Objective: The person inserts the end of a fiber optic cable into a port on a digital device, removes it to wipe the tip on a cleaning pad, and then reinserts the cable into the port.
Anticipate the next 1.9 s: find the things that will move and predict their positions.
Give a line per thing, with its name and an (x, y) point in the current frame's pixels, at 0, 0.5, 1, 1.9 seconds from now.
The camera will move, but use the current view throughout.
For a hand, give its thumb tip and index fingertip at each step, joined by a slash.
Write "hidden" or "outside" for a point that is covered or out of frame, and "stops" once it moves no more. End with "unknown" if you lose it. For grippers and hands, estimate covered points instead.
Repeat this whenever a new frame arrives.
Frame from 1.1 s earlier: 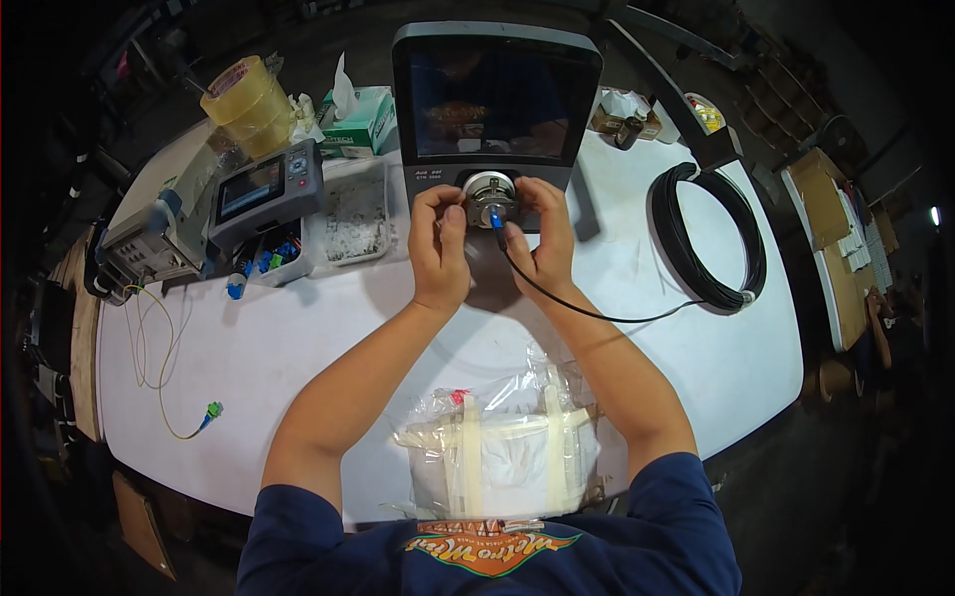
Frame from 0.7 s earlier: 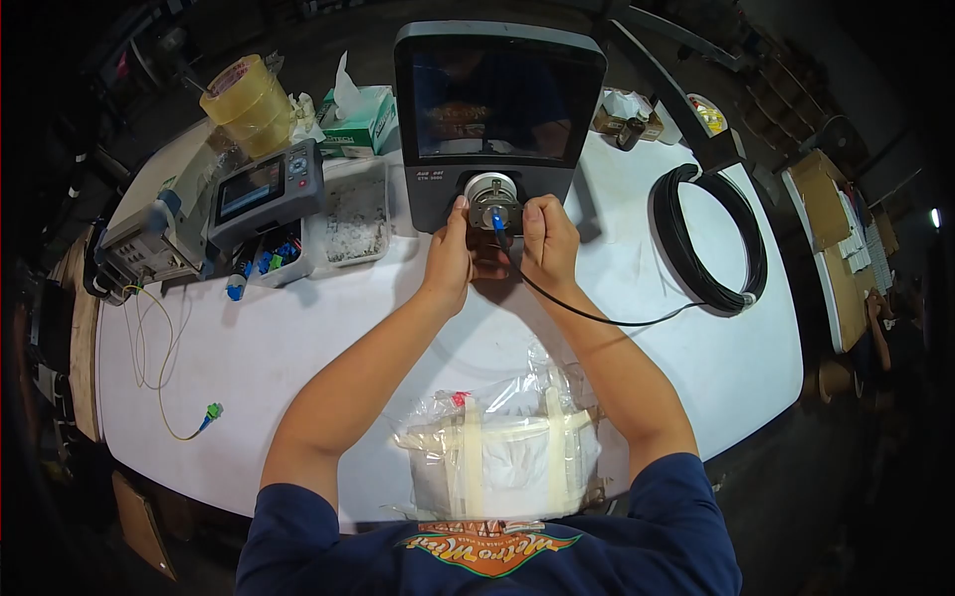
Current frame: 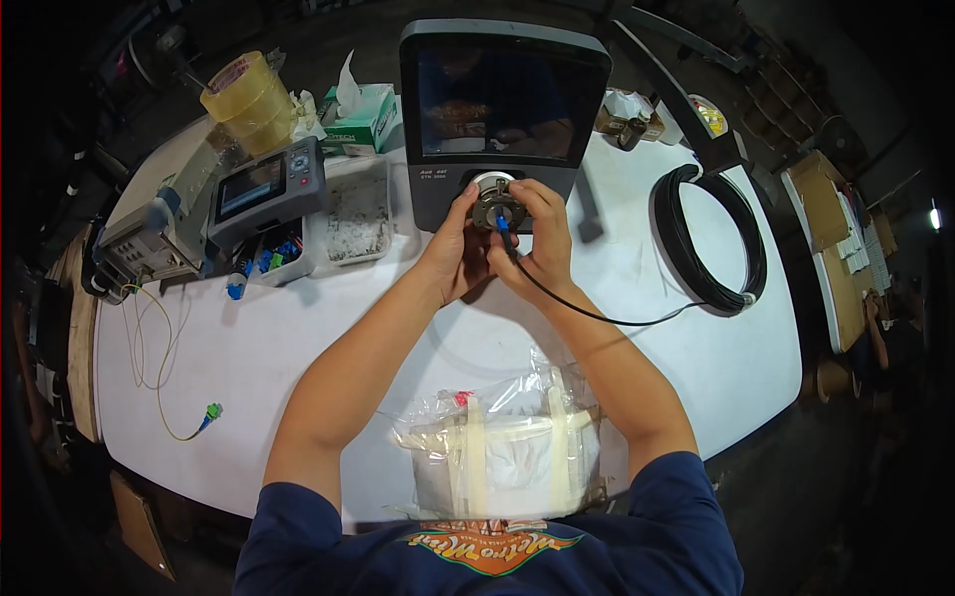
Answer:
right hand: (504, 235)/(516, 186) (500, 234)/(516, 186) (501, 234)/(515, 185) (494, 246)/(493, 230)

